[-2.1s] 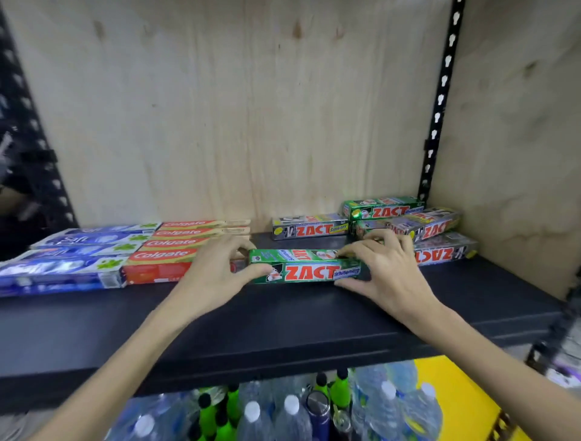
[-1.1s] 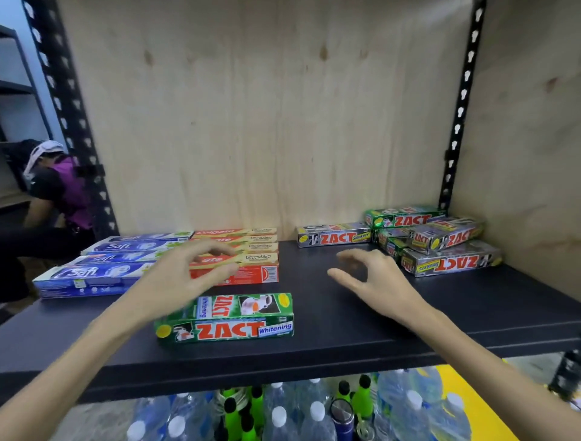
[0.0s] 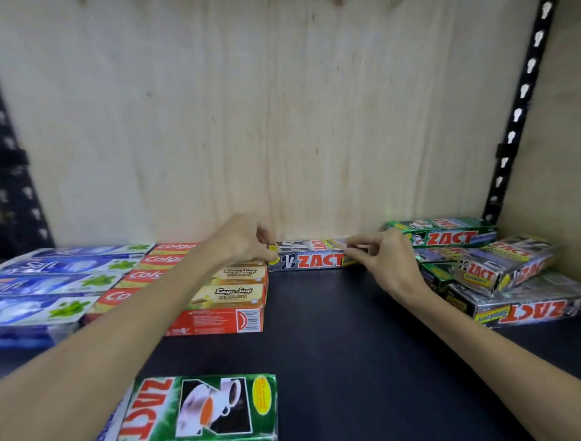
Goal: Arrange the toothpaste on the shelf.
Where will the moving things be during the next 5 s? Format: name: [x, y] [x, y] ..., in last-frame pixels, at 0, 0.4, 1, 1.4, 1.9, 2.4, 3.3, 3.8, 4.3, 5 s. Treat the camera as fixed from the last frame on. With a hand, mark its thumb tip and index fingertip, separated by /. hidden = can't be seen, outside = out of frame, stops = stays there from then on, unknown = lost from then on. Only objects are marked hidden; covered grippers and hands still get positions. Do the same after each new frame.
silver ZACT Smokers toothpaste box: [310, 255] [318, 255] [325, 250] stops
silver ZACT Smokers toothpaste box: [505, 263] [505, 263] [500, 263] [494, 262] [360, 279] [333, 284] [373, 301] [347, 299] [332, 270] [325, 269]
left hand: [272, 257]/[271, 245] [281, 256]/[275, 244] [510, 275]/[461, 243] [504, 275]/[468, 244] [328, 296]/[321, 263] [301, 294]/[293, 263] [338, 293]/[322, 287] [330, 311]/[326, 273] [297, 278]/[290, 250] [287, 278]/[280, 251]
right hand: [345, 249]/[349, 240] [349, 251]/[363, 238] [578, 269]/[558, 239] [545, 269]/[556, 240] [403, 286]/[418, 260] [374, 286]/[386, 262] [380, 327]/[440, 350] [392, 303]/[391, 284] [359, 269]/[382, 267] [356, 264]/[371, 251]

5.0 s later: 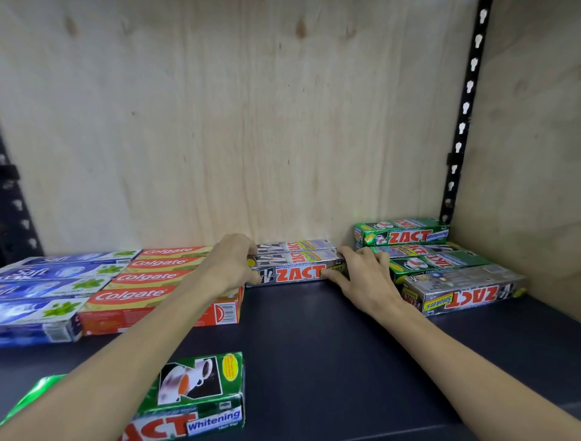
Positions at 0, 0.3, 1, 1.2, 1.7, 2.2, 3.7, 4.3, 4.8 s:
silver ZACT Smokers toothpaste box: [465, 289] [465, 289] [472, 294] [471, 295] [378, 335] [353, 335] [333, 312] [301, 289] [313, 288]
left hand: [263, 277]/[257, 253] [267, 279]/[258, 249] [429, 293]/[421, 275] [445, 300]/[433, 280] [309, 292]/[313, 307] [305, 317]/[317, 291] [290, 323]/[304, 283] [264, 293]/[253, 267] [274, 284]/[264, 264]
right hand: [324, 262]/[339, 250] [324, 265]/[341, 250] [521, 295]/[508, 264] [509, 305]/[495, 268] [432, 331]/[419, 292] [398, 297]/[391, 318] [367, 297]/[383, 260] [336, 292]/[346, 282] [354, 276]/[366, 264]

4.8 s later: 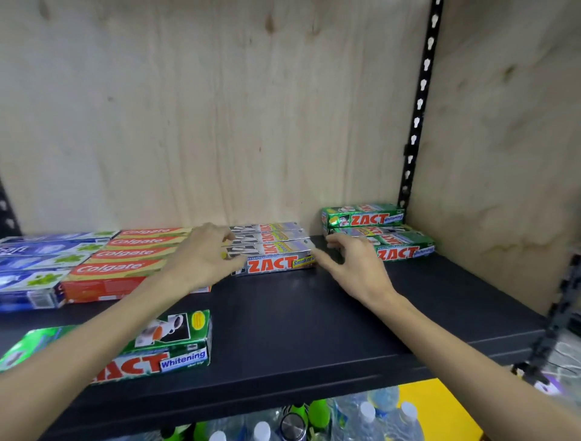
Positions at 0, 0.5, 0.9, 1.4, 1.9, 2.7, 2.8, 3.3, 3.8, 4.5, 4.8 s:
silver ZACT Smokers toothpaste box: [272, 256] [262, 249] stops
silver ZACT Smokers toothpaste box: [372, 231] [366, 231] [375, 227] [349, 272] [339, 297] [300, 303] [297, 300] [282, 282] [269, 272] stops
left hand: [243, 258]/[235, 241] [357, 231]/[341, 238] [362, 229]/[345, 234] [325, 273]/[295, 266] [295, 292]/[271, 280] [336, 347]/[313, 322] [321, 342]/[295, 321] [242, 300]/[252, 264] [224, 286]/[221, 259] [321, 224]/[309, 220] [348, 218]/[332, 222]
right hand: [314, 250]/[327, 241] [383, 227]/[409, 229] [384, 229]/[409, 228] [381, 272]/[398, 250] [384, 321]/[404, 297] [325, 347]/[312, 319] [323, 349]/[303, 318] [306, 282]/[339, 248] [298, 278]/[312, 275] [385, 210]/[397, 205] [373, 215]/[393, 214]

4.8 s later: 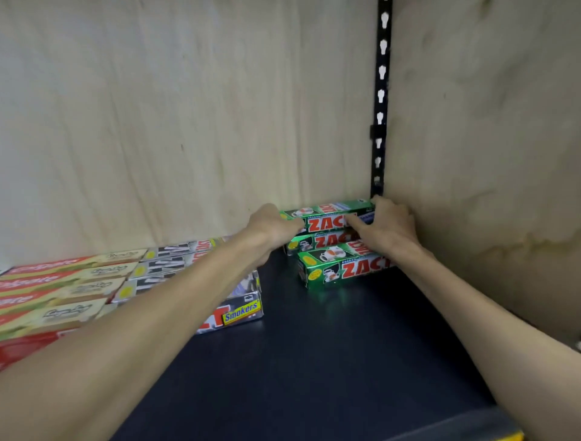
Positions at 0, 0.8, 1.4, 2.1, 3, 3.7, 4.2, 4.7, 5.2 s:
green ZACT Whitening toothpaste box: [327, 217] [348, 322] [348, 319] [348, 319] [348, 319] [348, 319] [350, 316] [321, 270] [322, 266]
green ZACT Whitening toothpaste box: [325, 241] [325, 241] [329, 233] [303, 238] [301, 233] stops
green ZACT Whitening toothpaste box: [350, 264] [350, 264] [350, 264] [350, 264] [313, 251] stops
left hand: [304, 225]/[288, 230] [294, 340]/[274, 349] [302, 247]/[298, 228] [264, 250]/[257, 234] [286, 266]/[275, 238] [268, 244]/[268, 241] [306, 358]/[304, 303] [283, 278]/[260, 253] [284, 274]/[257, 259]
right hand: [340, 217]/[365, 213] [381, 294]/[410, 282] [359, 232]/[368, 230] [335, 223]/[342, 221] [341, 256]/[354, 235] [378, 229]/[375, 242] [407, 325]/[416, 270] [359, 273]/[368, 256] [354, 271]/[365, 239]

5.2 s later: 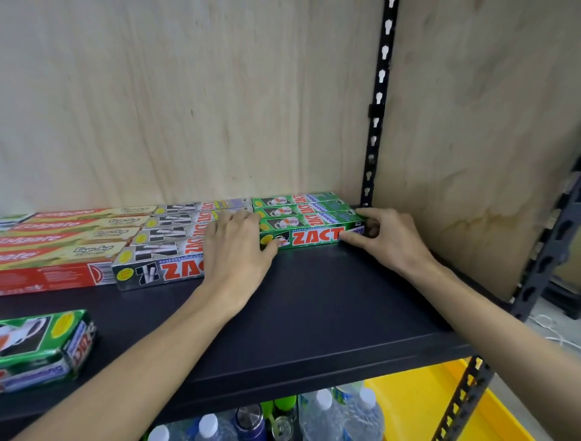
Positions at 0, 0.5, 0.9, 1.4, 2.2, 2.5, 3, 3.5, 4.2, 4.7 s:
green ZACT Whitening toothpaste box: [41, 350] [41, 350] [41, 350] outside [262, 309] [332, 289] [342, 314] [312, 308] [324, 254] [328, 257]
left hand: [279, 233]/[256, 219] [268, 267]/[245, 217] [11, 355]/outside outside [209, 326]/[189, 303] [265, 287]/[259, 258] [356, 323]/[324, 285] [325, 345]/[308, 280] [301, 271]/[266, 232] [267, 286]/[267, 241]
right hand: [340, 235]/[353, 209] [292, 274]/[318, 241] [118, 363]/[172, 300] outside/[73, 309] [319, 296]/[342, 262] [383, 298]/[394, 253] [357, 346]/[400, 326] [352, 314]/[363, 283] [359, 254]/[379, 225] [367, 257]/[385, 230]

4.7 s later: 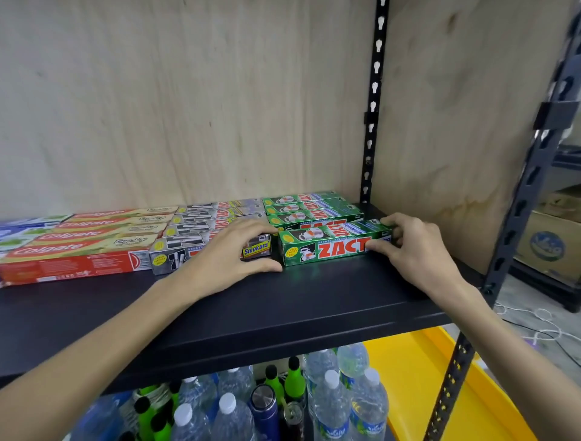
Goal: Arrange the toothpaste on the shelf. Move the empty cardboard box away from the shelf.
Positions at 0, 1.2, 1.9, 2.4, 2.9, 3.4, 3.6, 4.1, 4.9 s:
green ZACT Whitening toothpaste box: [332, 242] [323, 234] [306, 267] hidden hidden hidden hidden hidden hidden
left hand: [282, 266]/[279, 230] [292, 244]/[269, 218] outside outside outside outside outside outside outside
right hand: [366, 243]/[381, 220] [344, 235]/[369, 207] outside/[283, 439] outside outside outside outside outside outside

